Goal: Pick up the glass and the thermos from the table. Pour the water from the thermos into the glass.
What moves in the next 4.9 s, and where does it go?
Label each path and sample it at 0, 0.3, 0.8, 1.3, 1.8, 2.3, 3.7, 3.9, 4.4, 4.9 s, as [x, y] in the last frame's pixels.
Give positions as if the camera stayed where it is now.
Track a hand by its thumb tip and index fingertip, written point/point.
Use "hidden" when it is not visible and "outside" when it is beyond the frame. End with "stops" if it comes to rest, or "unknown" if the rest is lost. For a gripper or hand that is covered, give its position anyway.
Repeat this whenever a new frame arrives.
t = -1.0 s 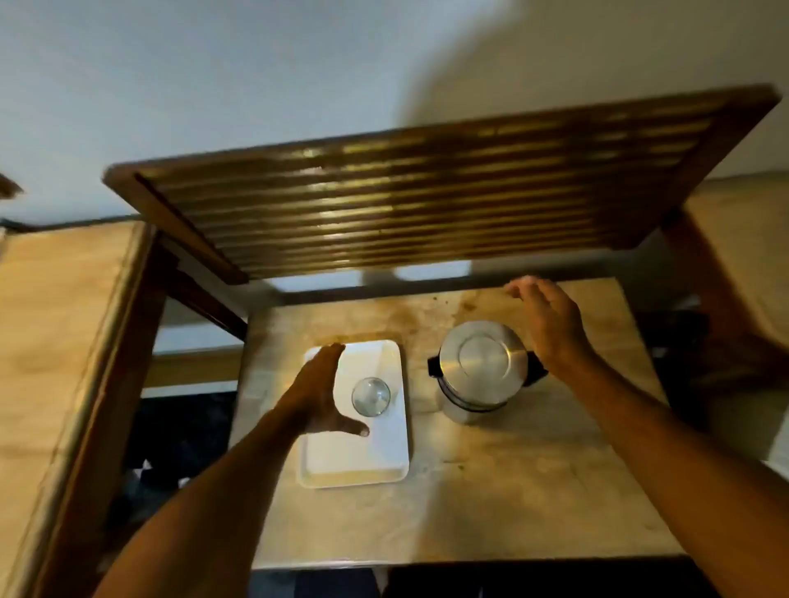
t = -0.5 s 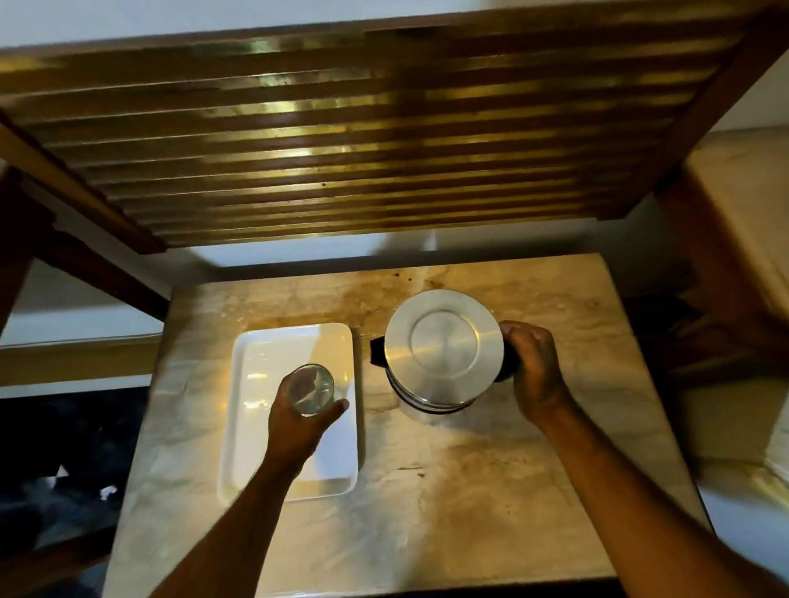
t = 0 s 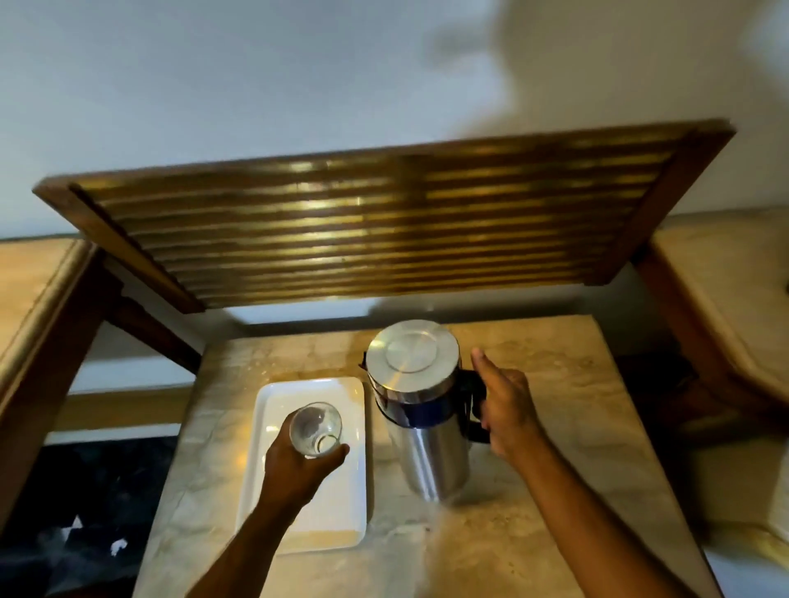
clear drinking glass: [317, 432] [247, 304] hidden hidden hidden hidden hidden hidden hidden hidden
steel thermos with blue handle: [423, 413] [414, 275] hidden hidden hidden hidden hidden hidden hidden hidden
left hand: [348, 451]/[320, 416] [292, 350]/[262, 300] unknown
right hand: [474, 349]/[462, 387] [509, 188]/[482, 212] unknown

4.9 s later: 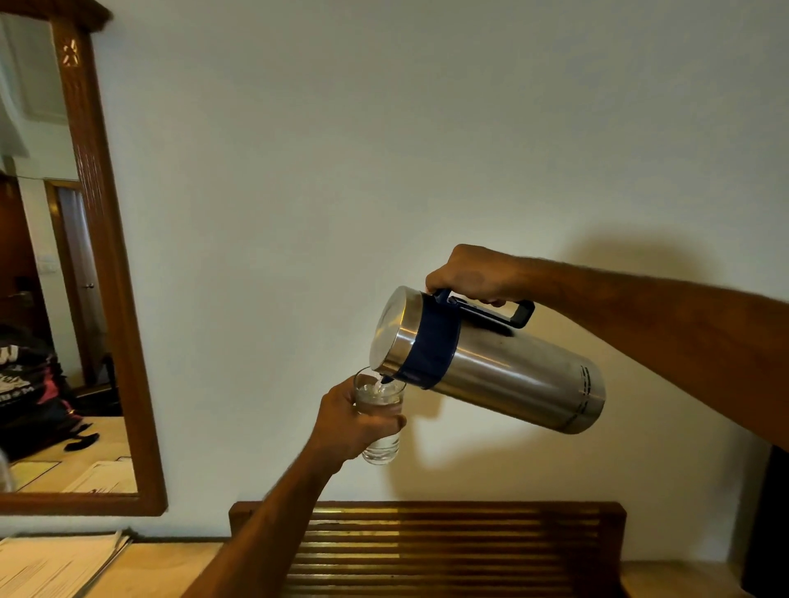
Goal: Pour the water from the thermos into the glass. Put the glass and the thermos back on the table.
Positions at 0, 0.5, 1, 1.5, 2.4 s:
clear drinking glass: [380, 415] [385, 422] [365, 572] outside outside
steel thermos with blue handle: [486, 363] [464, 426] [455, 589] outside outside
left hand: [403, 423]/[395, 391] [404, 434]/[397, 403] outside/[375, 552] outside outside
right hand: [429, 288]/[446, 304] [490, 353]/[493, 373] [498, 552]/[484, 570] outside outside

